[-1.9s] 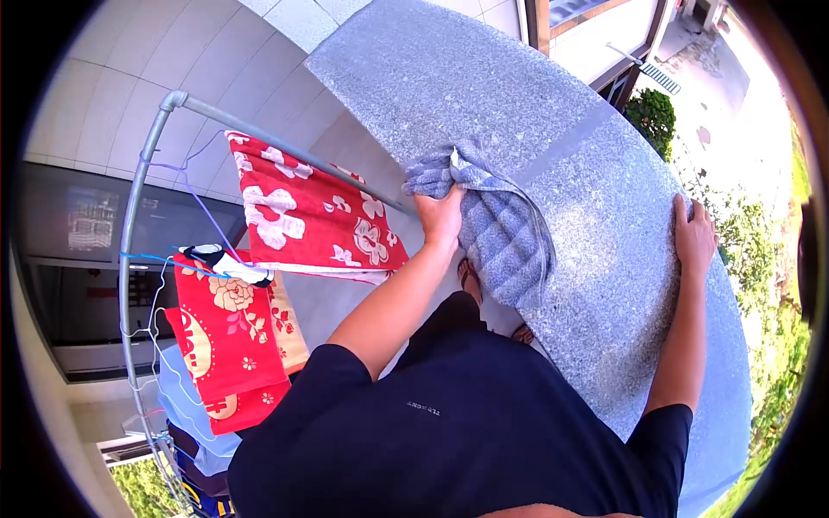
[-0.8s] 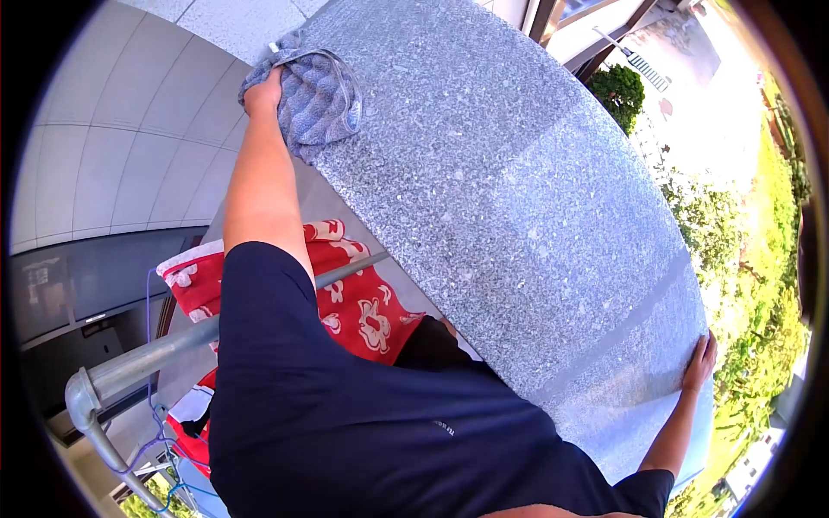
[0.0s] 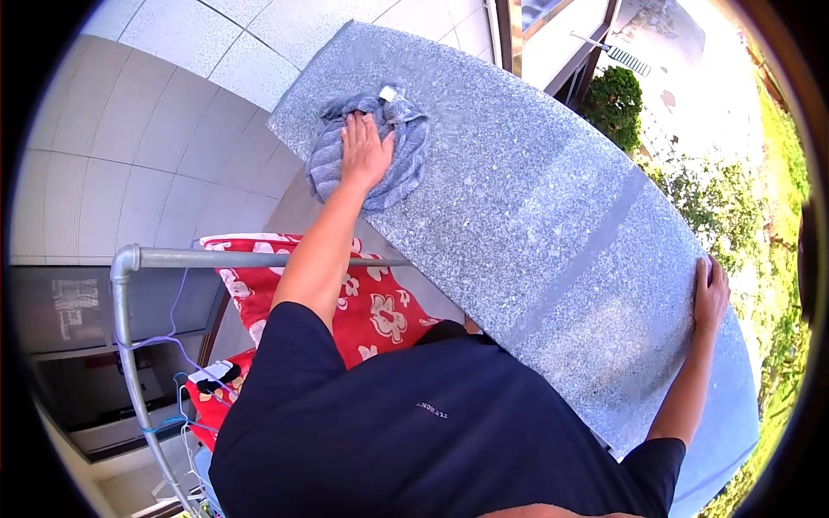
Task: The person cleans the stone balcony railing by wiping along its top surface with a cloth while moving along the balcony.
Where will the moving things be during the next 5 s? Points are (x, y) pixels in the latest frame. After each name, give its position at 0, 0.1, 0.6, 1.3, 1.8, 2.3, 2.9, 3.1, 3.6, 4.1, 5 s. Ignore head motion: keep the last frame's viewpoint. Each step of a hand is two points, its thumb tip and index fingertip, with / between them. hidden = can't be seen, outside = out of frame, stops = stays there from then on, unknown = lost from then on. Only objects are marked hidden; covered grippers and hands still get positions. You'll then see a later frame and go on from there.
grey-blue cleaning cloth: (369, 148) (438, 188) (469, 172) (512, 153) (473, 105) (635, 222) (417, 69) (374, 56) (330, 82) (304, 115) (280, 132)
left hand: (393, 136)/(365, 114) (484, 186)/(462, 142) (474, 153)/(475, 117) (560, 192)/(566, 145) (478, 75)/(472, 51) (674, 261)/(689, 222) (427, 36)/(416, 20) (388, 24)/(370, 13) (325, 77)/(304, 72) (287, 106)/(258, 127) (253, 131)/(257, 138)

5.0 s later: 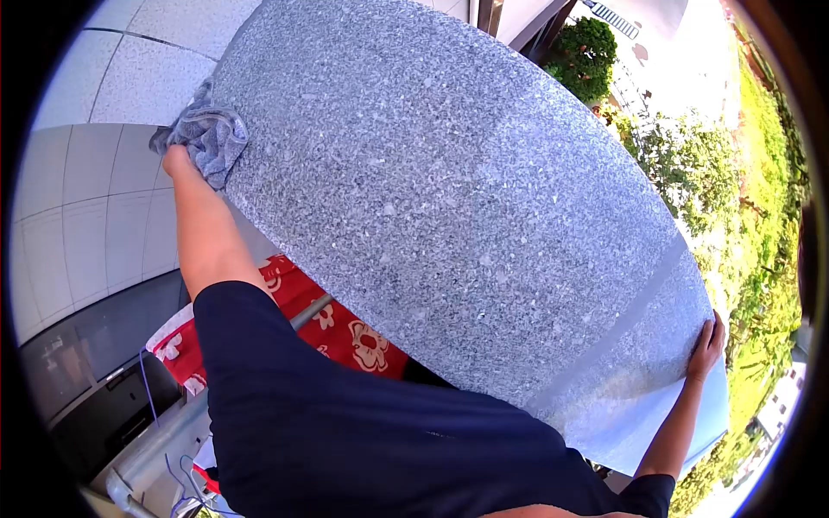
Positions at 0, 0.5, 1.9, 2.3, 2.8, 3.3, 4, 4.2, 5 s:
grey-blue cleaning cloth: (207, 136) (215, 137) (276, 185) (462, 337) (576, 438) (583, 446) (626, 454) (635, 459) (635, 489)
left hand: (174, 145)/(182, 150) (182, 146)/(184, 154) (252, 193)/(260, 191) (446, 355)/(422, 336) (577, 447)/(579, 443) (555, 506)/(550, 492) (638, 371)/(661, 346) stops
right hand: (711, 321)/(715, 311) (712, 322)/(716, 312) (709, 321)/(717, 311) (710, 345)/(727, 334) (562, 498)/(569, 490) (578, 462)/(584, 441) (632, 468)/(629, 458) (641, 474)/(636, 462) (620, 507)/(623, 498)

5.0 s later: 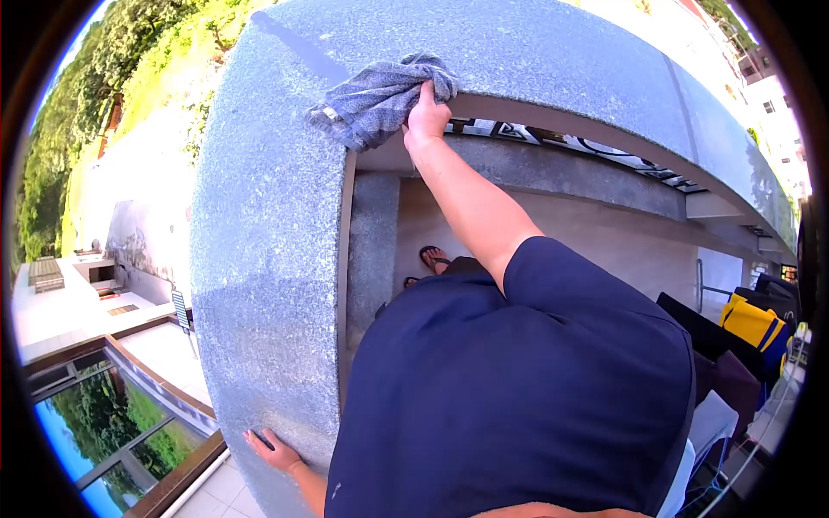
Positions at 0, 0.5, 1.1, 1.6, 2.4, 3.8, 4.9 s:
grey-blue cleaning cloth: (381, 101) (620, 130) (586, 65) (545, 10) (273, 12) (209, 150) (202, 255)
left hand: (265, 431)/(249, 431) (218, 398)/(210, 397) (264, 182)/(243, 159) (268, 161)/(243, 142) (262, 157)/(237, 146) (267, 392)/(240, 395) (281, 443)/(264, 460)
right hand: (430, 80)/(420, 84) (665, 129)/(652, 141) (594, 63)/(605, 55) outside (243, 8)/(251, 10) (184, 198)/(182, 186) (183, 306)/(185, 288)

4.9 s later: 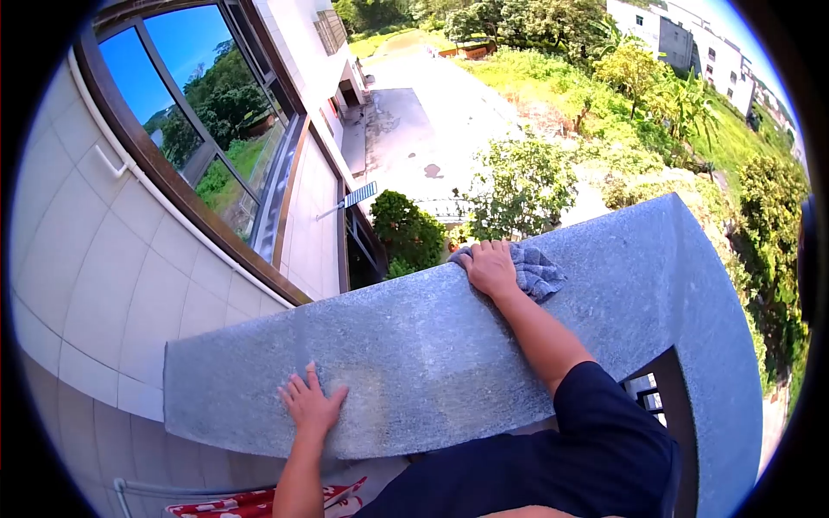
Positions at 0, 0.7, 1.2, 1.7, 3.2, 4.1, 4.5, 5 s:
grey-blue cleaning cloth: (521, 269) (444, 283) (282, 332) (298, 348) (181, 435) (186, 387) (183, 359) (218, 350)
left hand: (342, 390)/(305, 368) (277, 354)/(258, 341) (272, 355)/(251, 342) (308, 339)/(288, 316) (165, 429)/(156, 436) (170, 378)/(157, 388) (171, 334)/(164, 330) (208, 315)/(210, 316)
right hand: (463, 257)/(476, 252) (413, 267)/(430, 258) (271, 343)/(270, 317) (343, 339)/(334, 329) (380, 324)/(383, 310) stops

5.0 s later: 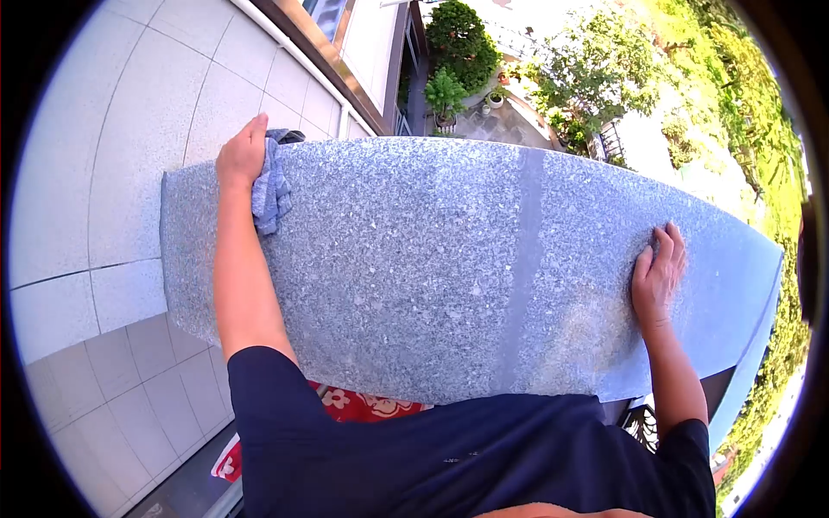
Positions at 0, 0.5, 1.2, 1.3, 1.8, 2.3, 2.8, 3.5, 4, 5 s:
grey-blue cleaning cloth: (271, 181) (496, 201) (620, 216) (621, 215) (682, 236) (708, 291) (729, 328) stops
left hand: (262, 118)/(259, 118) (554, 136)/(501, 106) (675, 187)/(650, 154) (677, 186)/(651, 155) (722, 221)/(713, 180) (724, 310)/(736, 271) unknown
right hand: (651, 251)/(661, 230) (652, 256)/(664, 239) (743, 303)/(752, 306) (743, 303)/(754, 309) (744, 303)/(753, 310) (748, 313)/(755, 318) (747, 319)/(755, 320) unknown

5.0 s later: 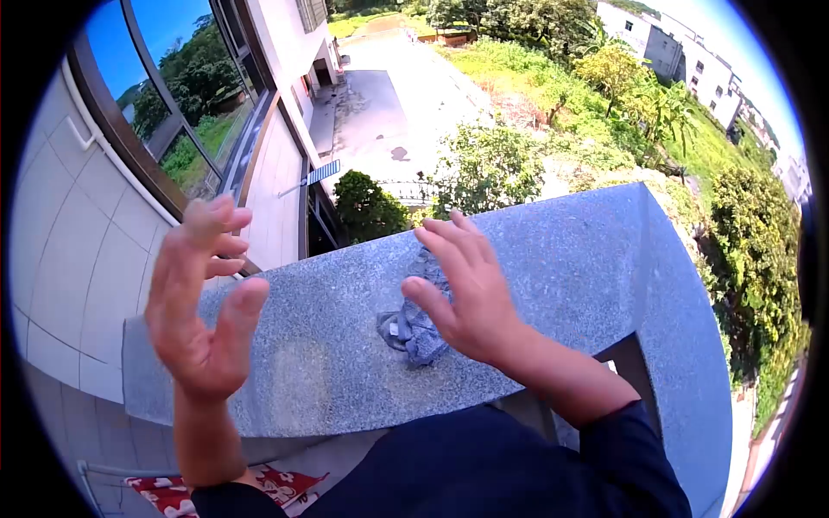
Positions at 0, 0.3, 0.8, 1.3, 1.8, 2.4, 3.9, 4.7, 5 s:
grey-blue cleaning cloth: (418, 315) (439, 289) (535, 237) (409, 275) (588, 287) (565, 296) (657, 236) (443, 237) (516, 221)
left hand: (264, 278)/(230, 205) (351, 267)/(333, 249) (354, 268)/(337, 246) (354, 277)/(344, 248) (366, 279)/(355, 246) (404, 232)/(394, 226) (386, 226)/(375, 242) (388, 215)/(383, 222) (390, 228)/(380, 225)
right hand: (410, 287)/(426, 230) (381, 301)/(403, 262) (526, 213)/(541, 200) (407, 282)/(397, 268) (580, 269)/(588, 259) (572, 305)/(570, 288) (663, 226)/(663, 221) (411, 251)/(406, 244) (503, 211)/(497, 205)

